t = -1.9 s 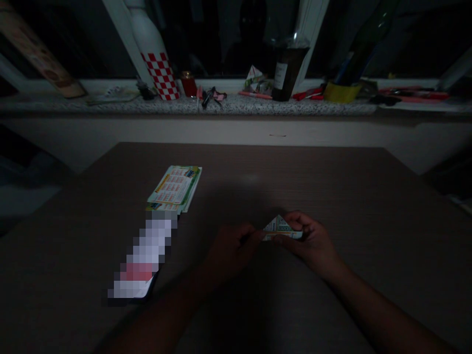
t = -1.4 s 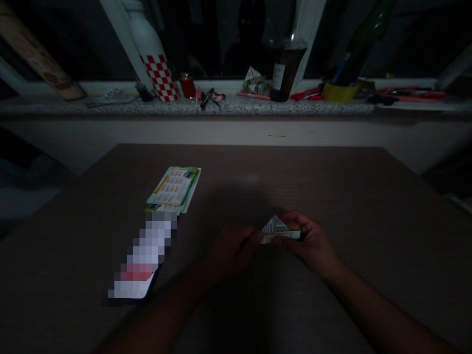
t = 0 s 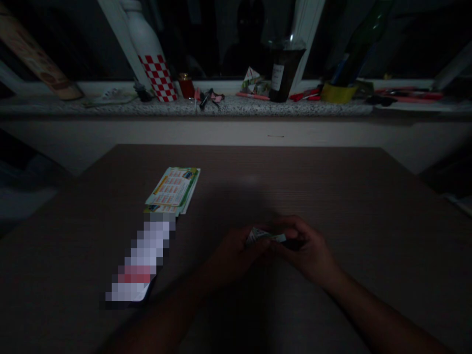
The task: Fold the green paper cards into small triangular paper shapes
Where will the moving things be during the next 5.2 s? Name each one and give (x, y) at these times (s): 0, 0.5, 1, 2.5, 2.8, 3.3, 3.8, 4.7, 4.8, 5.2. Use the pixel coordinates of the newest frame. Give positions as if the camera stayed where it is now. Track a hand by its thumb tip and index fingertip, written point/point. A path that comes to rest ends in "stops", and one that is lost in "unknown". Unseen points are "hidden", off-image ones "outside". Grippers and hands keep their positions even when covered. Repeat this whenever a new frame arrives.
folded green printed paper card: (263, 235) (258, 233) (258, 239) (269, 231) (269, 229) (267, 228) (265, 225) (263, 221) stops
left hand: (268, 240)/(271, 249) (266, 237)/(269, 256) (269, 243)/(268, 259) (252, 226)/(253, 219) (253, 227)/(252, 234) (253, 225)/(248, 228) (257, 236)/(254, 226) (253, 230)/(250, 222) (253, 230)/(250, 222) (256, 237)/(258, 226)
right hand: (271, 243)/(274, 226) (276, 240)/(268, 231) (275, 243)/(278, 254) (285, 228)/(294, 257) (286, 227)/(294, 254) (283, 227)/(290, 253) (281, 229)/(289, 250) (274, 237)/(281, 244) (274, 237)/(279, 243) (273, 240)/(277, 249)

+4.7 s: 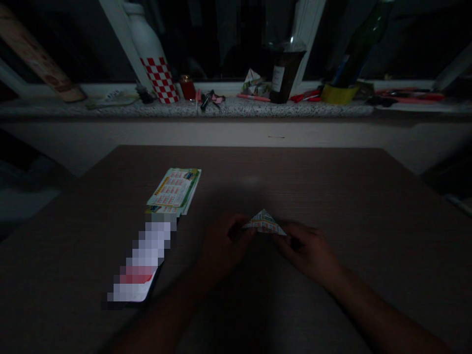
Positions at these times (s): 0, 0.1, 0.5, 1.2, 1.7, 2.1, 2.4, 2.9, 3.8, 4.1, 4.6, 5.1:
folded green printed paper card: (264, 222) (263, 223) (263, 223) (274, 232) (267, 238) (267, 250) (268, 252) (271, 257) (264, 242) (267, 252) stops
left hand: (254, 230)/(251, 223) (254, 231)/(251, 223) (257, 238)/(259, 227) (268, 254)/(276, 228) (263, 241)/(264, 249) (266, 242)/(264, 257) (267, 244)/(262, 261) (271, 248)/(259, 265) (265, 244)/(258, 256) (267, 250)/(257, 265) (265, 245)/(265, 251) (263, 243)/(263, 249)
right hand: (275, 238)/(282, 245) (275, 238)/(280, 244) (274, 241)/(278, 250) (273, 244)/(277, 257) (278, 241)/(282, 238) (272, 245)/(272, 241) (272, 245)/(272, 243) (272, 244)/(271, 248) (270, 244)/(269, 247) (271, 253)/(272, 255) (272, 249)/(271, 251) (273, 245)/(272, 244)

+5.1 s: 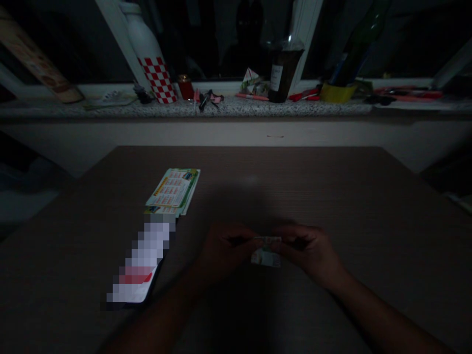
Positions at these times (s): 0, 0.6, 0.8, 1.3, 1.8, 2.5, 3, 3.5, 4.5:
folded green printed paper card: (266, 251) (267, 242) (269, 244) (270, 242) (271, 233) (262, 244) (267, 255) (266, 259) (265, 229)
left hand: (262, 242)/(262, 249) (261, 240)/(260, 246) (262, 240)/(260, 248) (264, 246)/(260, 254) (267, 241)/(265, 244) (266, 247)/(262, 244) (268, 249)/(267, 248) (264, 244)/(265, 246) (256, 235)/(256, 230)
right hand: (272, 244)/(271, 244) (271, 244)/(268, 240) (272, 241)/(270, 240) (273, 238)/(271, 229) (272, 240)/(272, 244) (270, 247)/(271, 253) (268, 248)/(267, 253) (267, 246)/(265, 245) (280, 232)/(275, 229)

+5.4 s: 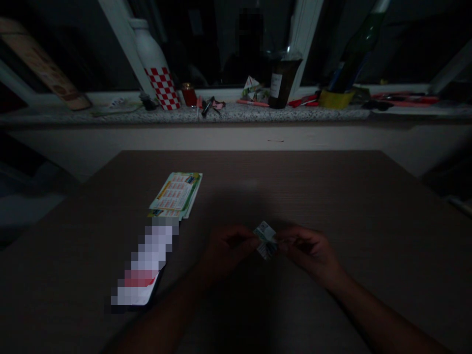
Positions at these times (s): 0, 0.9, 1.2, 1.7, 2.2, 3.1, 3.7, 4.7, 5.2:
folded green printed paper card: (265, 240) (272, 241) (272, 242) (274, 242) (269, 242) (276, 243) (276, 244) (267, 250) (272, 245)
left hand: (260, 242)/(258, 244) (263, 238)/(261, 242) (263, 238)/(249, 244) (261, 239)/(242, 250) (257, 236)/(235, 245) (270, 249)/(254, 243) (270, 245)/(248, 244) (271, 245)/(266, 241) (259, 251)/(266, 245)
right hand: (279, 247)/(276, 241) (280, 236)/(286, 246) (279, 235)/(286, 245) (274, 240)/(284, 229) (276, 241)/(276, 226) (275, 241)/(293, 242) (275, 243)/(292, 239) (276, 245)/(274, 227) (282, 237)/(285, 227)

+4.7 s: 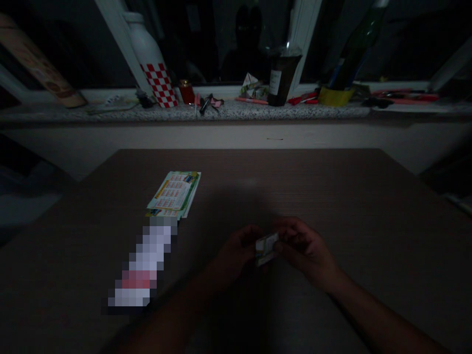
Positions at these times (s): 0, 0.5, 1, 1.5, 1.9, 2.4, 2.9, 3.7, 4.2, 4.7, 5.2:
folded green printed paper card: (266, 249) (271, 244) (268, 235) (269, 230) (268, 231) (270, 234) (267, 253) (273, 249) (273, 253) (273, 250) (272, 245)
left hand: (270, 244)/(265, 240) (258, 250)/(265, 244) (255, 242)/(258, 236) (256, 239)/(259, 238) (258, 237)/(257, 242) (261, 238)/(255, 243) (267, 243)/(267, 247) (269, 241)/(268, 246) (270, 243)/(269, 249) (269, 242)/(265, 250) (267, 239)/(264, 247)
right hand: (276, 244)/(274, 226) (282, 236)/(284, 225) (280, 243)/(279, 236) (282, 238)/(282, 239) (279, 237)/(285, 243) (278, 236)/(286, 245) (272, 244)/(279, 242) (276, 246)/(281, 273) (282, 239)/(287, 272) (282, 242)/(283, 269) (271, 250)/(276, 273)

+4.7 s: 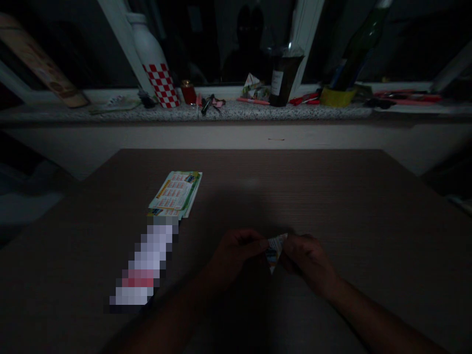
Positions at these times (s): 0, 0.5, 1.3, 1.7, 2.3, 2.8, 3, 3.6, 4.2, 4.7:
folded green printed paper card: (274, 251) (273, 246) (269, 238) (269, 247) (270, 246) (275, 257) (276, 255) (276, 255) (276, 255) (281, 258)
left hand: (270, 243)/(266, 251) (268, 239)/(265, 247) (264, 234)/(263, 241) (266, 237)/(264, 244) (266, 238)/(264, 246) (268, 242)/(267, 253) (269, 243)/(268, 252) (268, 242)/(268, 253) (267, 241)/(266, 254) (274, 248)/(273, 250)
right hand: (283, 243)/(284, 270) (273, 251)/(277, 273) (270, 256)/(280, 269) (273, 249)/(270, 253) (272, 250)/(271, 240) (277, 252)/(270, 247) (276, 248)/(271, 245) (277, 249)/(271, 245) (277, 249)/(268, 247) (274, 253)/(274, 257)

